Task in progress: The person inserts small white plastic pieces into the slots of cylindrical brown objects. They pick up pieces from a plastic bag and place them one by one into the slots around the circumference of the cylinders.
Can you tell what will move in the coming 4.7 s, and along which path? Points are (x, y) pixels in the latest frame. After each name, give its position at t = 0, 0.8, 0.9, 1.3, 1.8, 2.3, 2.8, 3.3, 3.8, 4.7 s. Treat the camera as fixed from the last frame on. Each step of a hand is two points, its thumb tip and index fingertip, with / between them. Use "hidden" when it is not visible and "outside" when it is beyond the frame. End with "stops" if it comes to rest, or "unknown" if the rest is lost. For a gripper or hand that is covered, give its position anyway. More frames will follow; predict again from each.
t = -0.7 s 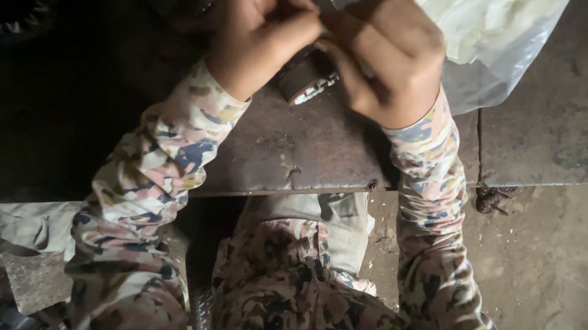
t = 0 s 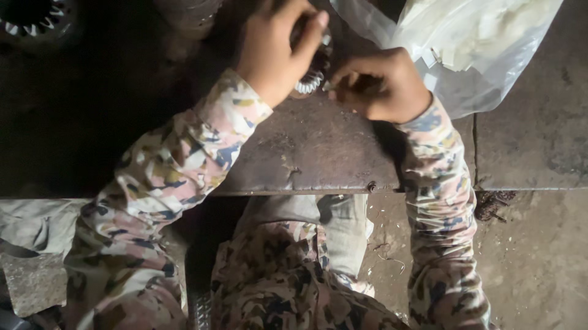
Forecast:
brown slotted cylinder with white inserts: (311, 64) (307, 61) (308, 61) (307, 58) (305, 60) (308, 60) (308, 61) (311, 64) (322, 61) (314, 60)
small white plastic piece: (326, 86) (326, 76) (326, 75) (327, 69) (325, 72) (324, 79) hidden hidden hidden hidden
small white plastic piece: hidden hidden hidden hidden hidden hidden hidden hidden (434, 54) (450, 34)
left hand: (324, 19)/(312, 18) (338, 28)/(317, 25) (340, 32)/(321, 27) (325, 10)/(305, 15) (325, 19)/(312, 16) (329, 27)/(319, 18) (329, 26)/(319, 20) (333, 36)/(325, 26) (350, 52)/(344, 35) (355, 59)/(351, 44)
right hand: (337, 92)/(338, 85) (338, 97)/(322, 71) (332, 84)/(321, 56) (339, 87)/(340, 71) (340, 90)/(335, 76) (333, 80)/(333, 68) (336, 86)/(329, 74) (329, 95)/(354, 75) (407, 62)/(421, 42) (437, 33)/(452, 22)

